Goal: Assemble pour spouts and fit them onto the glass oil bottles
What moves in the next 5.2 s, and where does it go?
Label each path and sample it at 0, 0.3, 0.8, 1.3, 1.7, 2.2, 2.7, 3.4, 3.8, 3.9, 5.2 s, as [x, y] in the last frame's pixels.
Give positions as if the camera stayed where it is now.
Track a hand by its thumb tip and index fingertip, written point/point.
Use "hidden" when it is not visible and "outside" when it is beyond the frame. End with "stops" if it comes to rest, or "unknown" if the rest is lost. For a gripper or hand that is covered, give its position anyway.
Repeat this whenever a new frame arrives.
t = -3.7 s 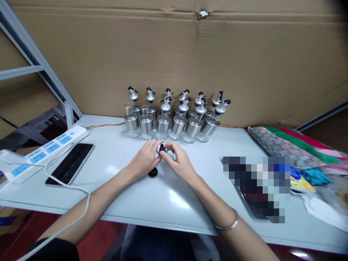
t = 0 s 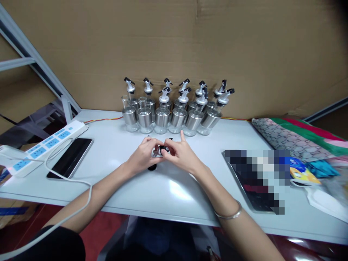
silver pour spout body: [157, 151] [157, 153] [156, 150] [154, 152] [154, 150] [153, 151] [154, 145] [159, 146] [159, 148] [160, 147] [153, 144]
left hand: [164, 154]/[163, 147] [166, 155]/[162, 149] [166, 160]/[162, 147] [162, 161]/[159, 150] [161, 159]/[160, 149] [158, 159]/[156, 151] [162, 151]/[159, 145] [163, 153]/[165, 143] [162, 152]/[166, 143] [162, 152]/[166, 142] [157, 147]/[161, 141]
right hand: [162, 150]/[167, 154] [158, 151]/[167, 156] [160, 149]/[165, 155] [159, 154]/[162, 158] [159, 154]/[164, 156] [157, 155]/[160, 154] [162, 148]/[159, 143] [163, 146]/[164, 150] [163, 147]/[165, 151] [163, 147]/[165, 151] [164, 147]/[161, 147]

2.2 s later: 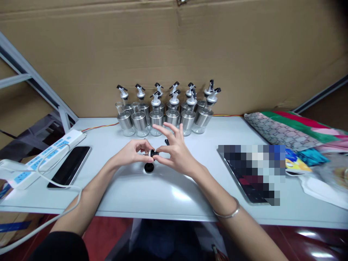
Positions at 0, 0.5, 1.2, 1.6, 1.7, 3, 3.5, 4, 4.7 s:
silver pour spout body: [149, 153] [149, 148] [155, 148] [154, 150] [155, 149] [148, 147] [179, 141] [200, 137] hidden
black ribbed spout stopper: [154, 154] [155, 147] [159, 148] [159, 149] [159, 148] [155, 147] hidden hidden [188, 154]
left hand: [154, 161]/[152, 153] [157, 152]/[154, 147] [158, 154]/[160, 145] [157, 154]/[160, 144] [157, 154]/[160, 144] [153, 150]/[156, 143] [149, 142]/[153, 142] [152, 148]/[154, 148] [156, 154]/[158, 155]
right hand: [153, 157]/[156, 156] [157, 150]/[154, 145] [158, 148]/[160, 152] [158, 149]/[160, 153] [157, 148]/[161, 152] [158, 149]/[156, 149] [186, 129]/[179, 131] [204, 140]/[198, 136] [186, 162]/[184, 162]

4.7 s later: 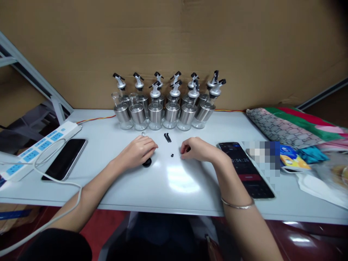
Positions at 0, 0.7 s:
black ribbed spout stopper: [186, 149] [179, 149]
right hand: [184, 157]/[182, 157] [177, 155]/[174, 156]

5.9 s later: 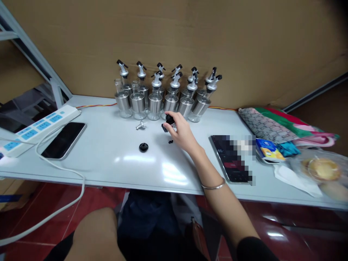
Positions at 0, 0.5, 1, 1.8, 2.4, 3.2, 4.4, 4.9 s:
silver pour spout body: [173, 125] [171, 127] [168, 126] [161, 123] [159, 122] [154, 138] [149, 137] [149, 137]
black ribbed spout stopper: [170, 120] [165, 122] [161, 123] [154, 125] [154, 123] [139, 120] [140, 124] [140, 126]

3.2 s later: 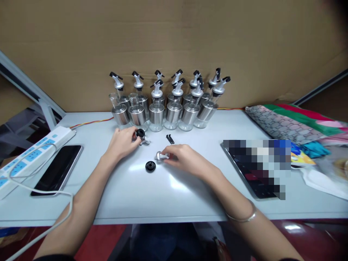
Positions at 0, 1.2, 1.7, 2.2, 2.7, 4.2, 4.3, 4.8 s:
silver pour spout body: [162, 156] [156, 158] [156, 158] [156, 158] [155, 147] [153, 137] stops
black ribbed spout stopper: [140, 134] [142, 139] [142, 141] [141, 139] [143, 139] [140, 139] [137, 137] [151, 153]
left hand: [139, 137]/[138, 137] [151, 144]/[146, 137] [153, 145]/[145, 141] [151, 142]/[145, 138] [148, 139]/[148, 138] [147, 139]/[145, 138] [145, 135]/[143, 136] [151, 140]/[158, 141]

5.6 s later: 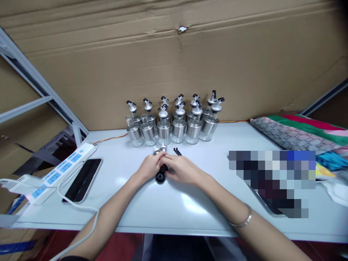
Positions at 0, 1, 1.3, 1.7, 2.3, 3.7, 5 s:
black ribbed spout stopper: [160, 178] [158, 181] [157, 179] [156, 172] stops
steel-sleeved glass oil bottle: [164, 131] [164, 131] [164, 131] [164, 131] [164, 131] [164, 153] [159, 157]
assembled silver and black pour spout: [163, 112] [163, 112] [163, 112] [163, 112] [163, 112] [166, 114] [170, 121]
left hand: [162, 159]/[168, 155] [162, 159]/[167, 159] [158, 152]/[162, 151] [154, 149]/[159, 148] [159, 148]/[159, 138] [177, 165]/[167, 150] [162, 176]/[170, 157]
right hand: [169, 171]/[161, 169] [161, 184]/[158, 176] [159, 181]/[156, 178] [160, 174]/[159, 171] [180, 120]/[184, 109] [163, 99]/[158, 118] [155, 130]/[160, 124]

